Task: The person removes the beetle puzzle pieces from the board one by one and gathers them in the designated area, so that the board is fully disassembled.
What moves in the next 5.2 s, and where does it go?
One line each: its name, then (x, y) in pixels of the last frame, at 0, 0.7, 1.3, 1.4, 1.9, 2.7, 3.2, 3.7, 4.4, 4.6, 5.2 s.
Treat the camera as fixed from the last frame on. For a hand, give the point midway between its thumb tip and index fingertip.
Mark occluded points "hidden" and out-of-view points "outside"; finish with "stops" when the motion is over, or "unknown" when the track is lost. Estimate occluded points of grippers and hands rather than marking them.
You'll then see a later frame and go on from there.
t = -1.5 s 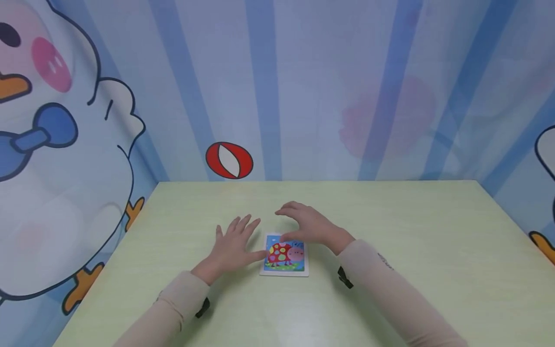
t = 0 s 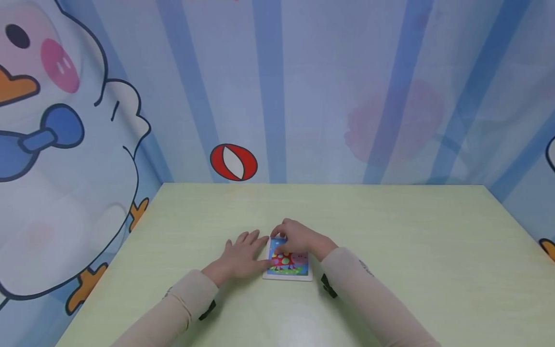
blue corner puzzle piece with red and yellow patch: (277, 244) (277, 244) (276, 243) (276, 242) (276, 242) (276, 241) (293, 230) (320, 220) (336, 223) stops
right hand: (272, 240) (272, 241) (272, 239) (273, 239) (273, 239) (275, 231) (291, 220) (317, 211) (331, 214) stops

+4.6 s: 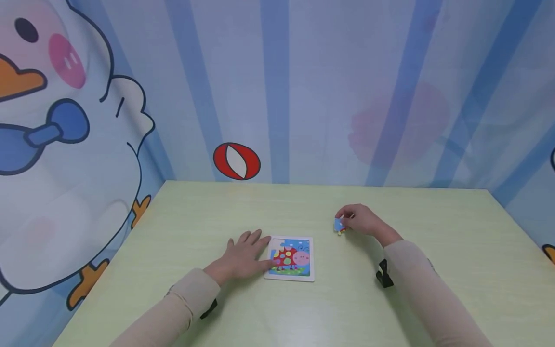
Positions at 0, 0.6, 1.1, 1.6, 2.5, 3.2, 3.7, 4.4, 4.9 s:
right hand: (334, 215) (333, 218) (333, 219) (333, 214) (304, 211) (286, 230) (283, 237) (282, 242) (283, 243)

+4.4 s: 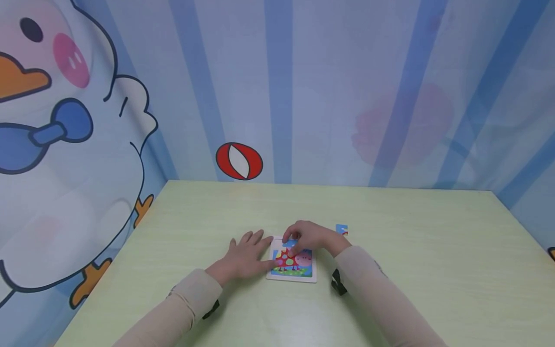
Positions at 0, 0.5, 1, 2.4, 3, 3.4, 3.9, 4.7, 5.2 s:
blue puzzle piece with tabs and red edge: (290, 244) (291, 244) (290, 243) (291, 243) (292, 244) (292, 244) (292, 244) (292, 244) (312, 228)
right hand: (284, 243) (285, 243) (286, 240) (288, 237) (288, 238) (290, 238) (291, 238) (292, 236) (310, 222)

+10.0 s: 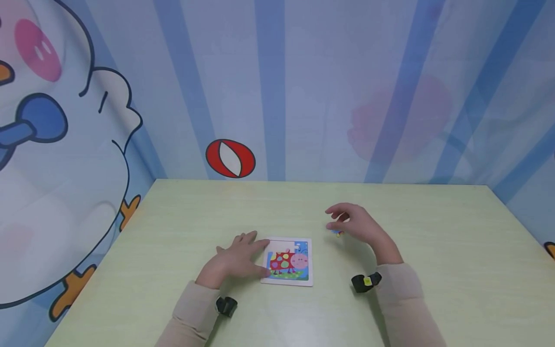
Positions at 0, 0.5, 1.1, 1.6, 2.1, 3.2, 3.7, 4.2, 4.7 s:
right hand: (322, 215) (310, 224) (299, 235) (294, 242) (294, 246) (295, 247) (294, 241) (297, 237) (304, 229)

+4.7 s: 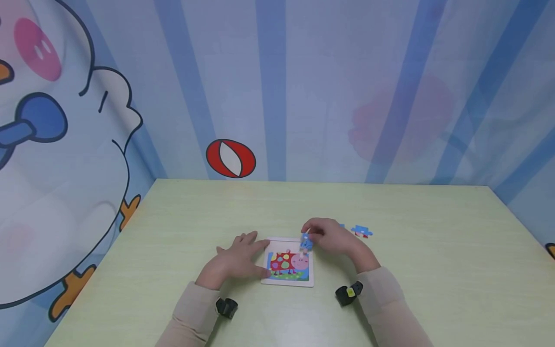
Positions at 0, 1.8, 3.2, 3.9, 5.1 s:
blue corner puzzle piece with white spots: (306, 242) (377, 228) (386, 232) (387, 231) hidden
right hand: (304, 230) (367, 217) (376, 221) (375, 220) (341, 206)

